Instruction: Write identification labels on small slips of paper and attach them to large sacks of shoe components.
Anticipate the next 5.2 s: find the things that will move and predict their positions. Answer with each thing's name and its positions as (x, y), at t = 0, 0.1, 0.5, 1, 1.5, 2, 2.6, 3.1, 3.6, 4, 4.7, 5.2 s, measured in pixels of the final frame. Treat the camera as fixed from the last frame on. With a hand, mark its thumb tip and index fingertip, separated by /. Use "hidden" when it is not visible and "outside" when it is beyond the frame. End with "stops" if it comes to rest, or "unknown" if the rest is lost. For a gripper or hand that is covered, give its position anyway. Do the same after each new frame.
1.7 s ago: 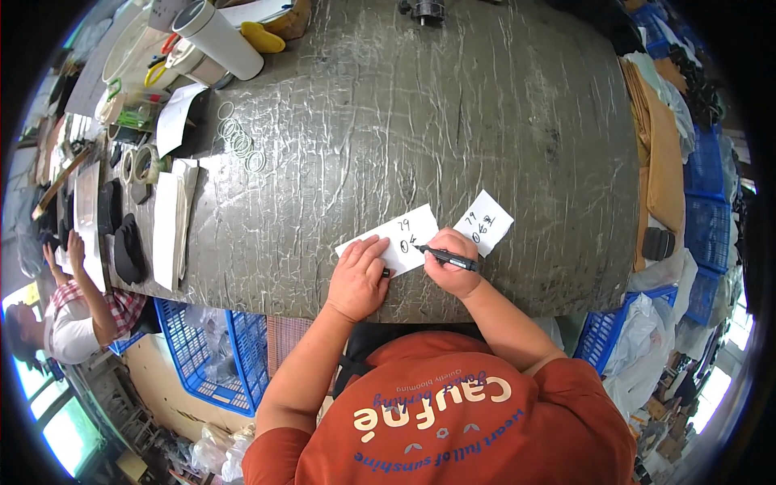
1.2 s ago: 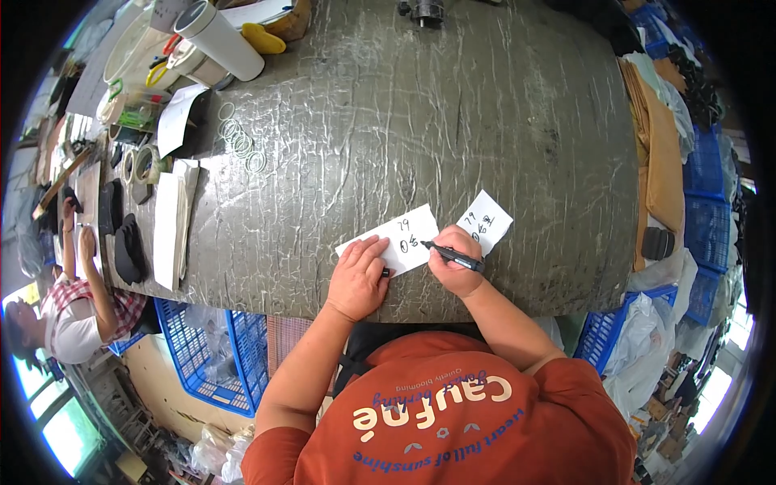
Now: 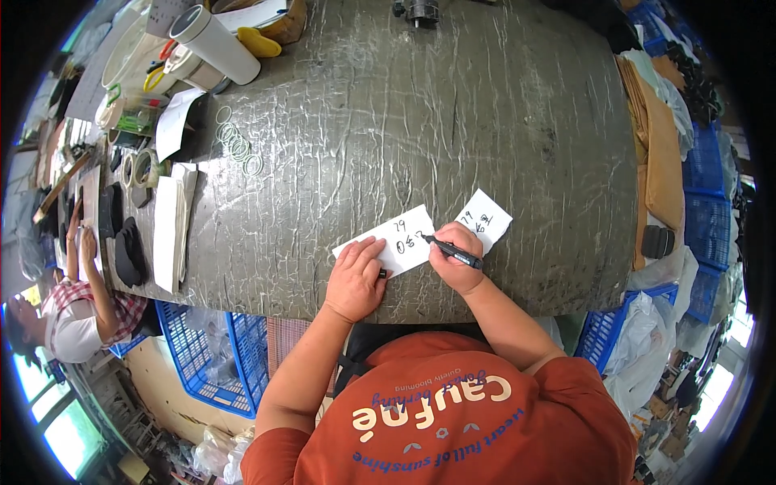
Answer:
black marker pen: (455, 251) (454, 251) (454, 252) (454, 250) (459, 257) (436, 263) (436, 261) (465, 269) (462, 280) (459, 282) (138, 39) (158, 60)
small handwritten paper label: (484, 221) (484, 221) (484, 221) (484, 221) (484, 221) (484, 221) (484, 221) (484, 221) (484, 221) (484, 221) (480, 225) (474, 233)
right hand: (434, 244)/(441, 238) (433, 245)/(440, 239) (433, 245)/(441, 239) (434, 244)/(441, 239) (436, 249)/(444, 246) (415, 256)/(421, 250) (415, 256)/(422, 250) (444, 268)/(447, 260) (447, 286)/(449, 279) (441, 289)/(443, 284) (472, 227)/(470, 221) (469, 220)/(468, 214)

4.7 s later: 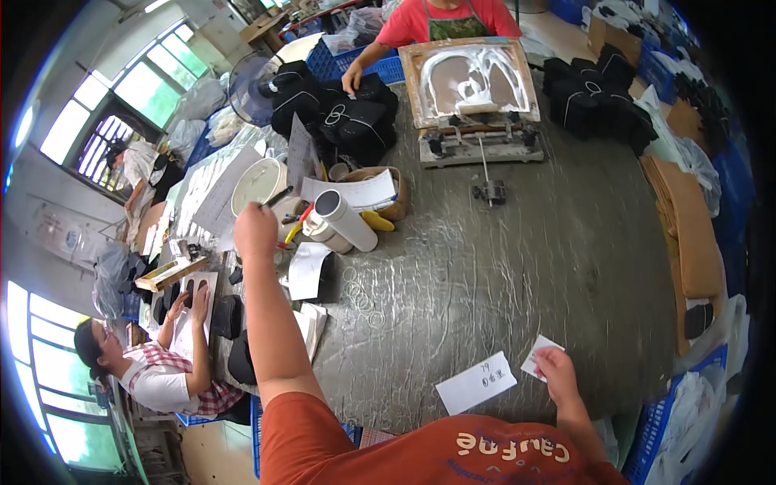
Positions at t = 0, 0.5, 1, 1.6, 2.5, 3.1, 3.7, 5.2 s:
larger handwritten paper slip: (477, 383) (477, 383) (478, 377) (477, 363) (534, 390) (529, 390) (530, 389) (542, 422)
left hand: (264, 207)/(261, 208) (267, 214)/(264, 217) (332, 295)/(327, 287) (459, 371)/(461, 370) (505, 405)/(503, 404) (502, 408)/(498, 407) (505, 403)/(495, 382) (501, 413)/(506, 404)
right hand: (535, 360)/(534, 355) (533, 355)/(533, 350) (502, 351)/(500, 344) (503, 381)/(513, 369) (540, 403)/(542, 407) (538, 408)/(544, 408) (535, 400)/(547, 396) (550, 396)/(548, 394)

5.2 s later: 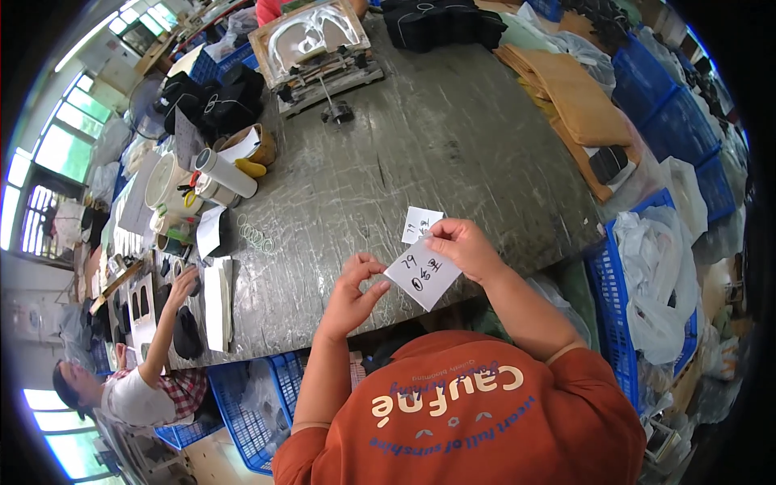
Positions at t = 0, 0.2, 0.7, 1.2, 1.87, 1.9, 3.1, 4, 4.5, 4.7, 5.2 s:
larger handwritten paper slip: (423, 272) (413, 282) (411, 306) (413, 294) (410, 234) (412, 233) (412, 225) (360, 234) stops
blank white paper piece: hidden hidden hidden (378, 312) (298, 270) (289, 265) hidden (218, 146) (218, 146) (218, 146) hidden
roll of clear packing tape: (178, 268) (178, 268) (178, 268) (178, 268) (178, 268) (178, 268) (178, 268) (178, 268) (178, 268) (184, 284) (216, 250)
left hand: (383, 281)/(382, 268) (386, 285)/(385, 280) (398, 284)/(397, 283) (382, 277)/(383, 278) (275, 259)/(274, 254) (267, 258)/(266, 254) (233, 139)/(235, 138) (247, 248)/(247, 252) (229, 273)/(229, 276) (203, 290)/(202, 289) (224, 274)/(227, 261)
right hand: (424, 246)/(423, 246) (424, 257)/(420, 242) (407, 288)/(408, 282) (425, 267)/(427, 267) (429, 222)/(431, 222) (433, 221)/(436, 223) (443, 223)/(442, 227) (386, 228)/(382, 217) (435, 203)/(437, 195) (437, 197)/(437, 194) (366, 220)/(363, 218)

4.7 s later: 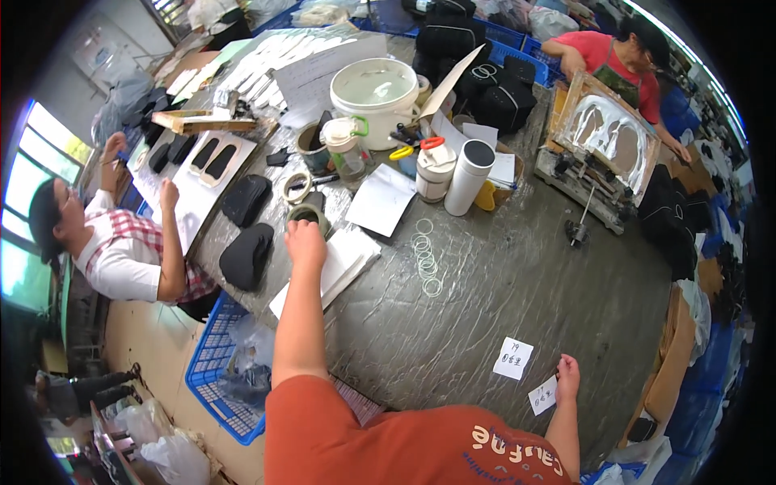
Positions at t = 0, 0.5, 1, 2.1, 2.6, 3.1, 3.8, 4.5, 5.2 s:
roll of clear packing tape: (307, 221) (414, 274) (512, 376) (492, 395) (476, 365) (460, 363) (426, 375) (407, 316) (379, 356)
left hand: (316, 236)/(314, 232) (380, 280)/(394, 270) (487, 371)/(498, 370) (506, 457)/(515, 451) (499, 424)/(503, 413) (489, 416)/(493, 403) (483, 409)/(475, 402) (453, 354)/(454, 339) (465, 377)/(480, 378)
right hand: (561, 361)/(561, 357) (537, 368)/(536, 365) (525, 413)/(554, 376) (527, 447)/(526, 445) (526, 431)/(534, 422) (520, 411)/(520, 412) (532, 423)/(532, 428) (538, 373)/(537, 377) (484, 442)/(485, 444)

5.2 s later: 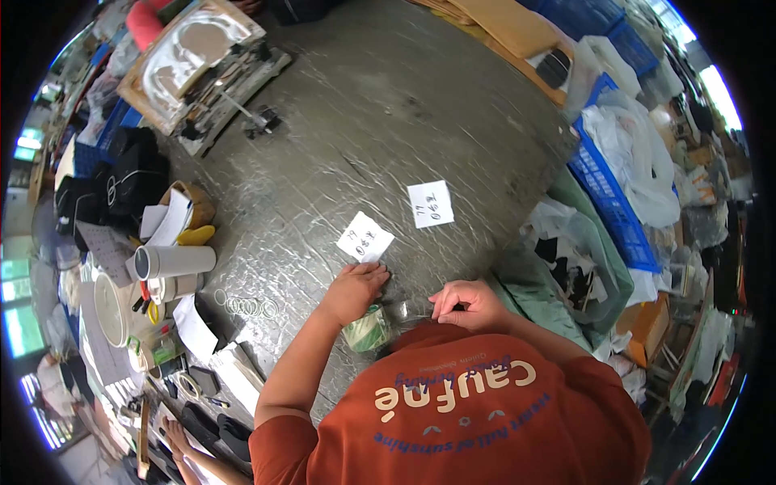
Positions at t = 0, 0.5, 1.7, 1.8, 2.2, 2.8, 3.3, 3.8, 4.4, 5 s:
larger handwritten paper slip: (365, 239) (402, 243) (459, 254) (459, 254) (459, 254) (455, 255) (474, 262) (478, 264) (484, 261) (425, 247)
roll of clear packing tape: (367, 329) (367, 329) (386, 285) (387, 286) (398, 295) (401, 289) (405, 281) (416, 287) (429, 293) (352, 298)
left hand: (374, 294)/(383, 276) (404, 289)/(407, 266) (421, 290)/(408, 275) (424, 284)/(413, 265) (435, 278)/(432, 267) (434, 269)/(429, 262) (452, 283)/(462, 265) (447, 291)/(457, 269) (426, 300)/(415, 292) (364, 295)/(348, 282)
right hand: (440, 316)/(445, 315) (470, 336)/(476, 331) (490, 227)/(493, 231) (486, 228)/(491, 231) (481, 229)/(487, 232) (484, 230)/(489, 232) (500, 249)/(503, 252) (508, 252)/(508, 254) (527, 241)/(526, 243) (480, 214)/(480, 217)

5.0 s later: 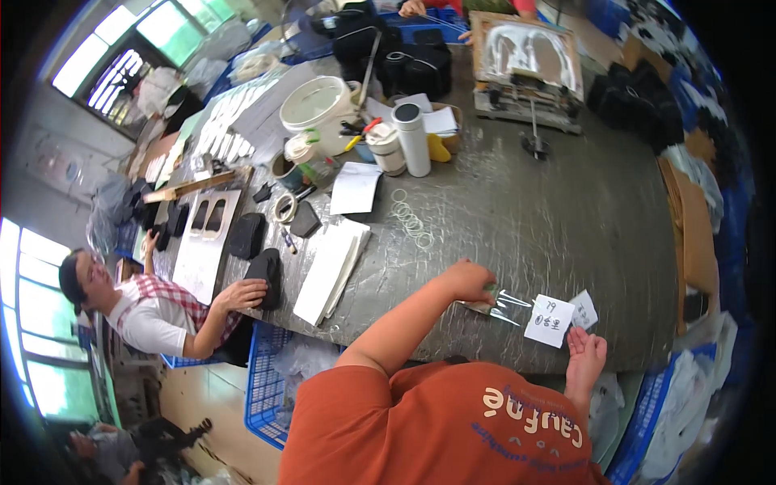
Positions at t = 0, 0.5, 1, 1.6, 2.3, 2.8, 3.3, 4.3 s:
larger handwritten paper slip: (549, 320) (547, 285) (538, 280) (568, 350) (611, 436) (570, 392) (578, 395) (574, 388)
roll of clear packing tape: (480, 298) (478, 274) (478, 274) (530, 344) (571, 431) (524, 431) (531, 433) (530, 435)
small purple utility knife: (289, 240) (289, 240) (265, 249) (518, 316) (579, 418) (532, 421) stops
left hand: (489, 306)/(485, 289) (367, 238)/(365, 235) (261, 254)/(263, 257) (518, 333)/(514, 319) (568, 433)/(567, 418) (531, 431)/(530, 421) (536, 433)/(534, 426) (538, 432)/(536, 423)
right hand: (592, 336)/(589, 338) (586, 294)/(593, 295) (578, 288)/(585, 289) (602, 357)/(609, 362) (641, 440)/(646, 445) (593, 364)/(597, 364) (604, 368)/(608, 370) (591, 358)/(608, 347)

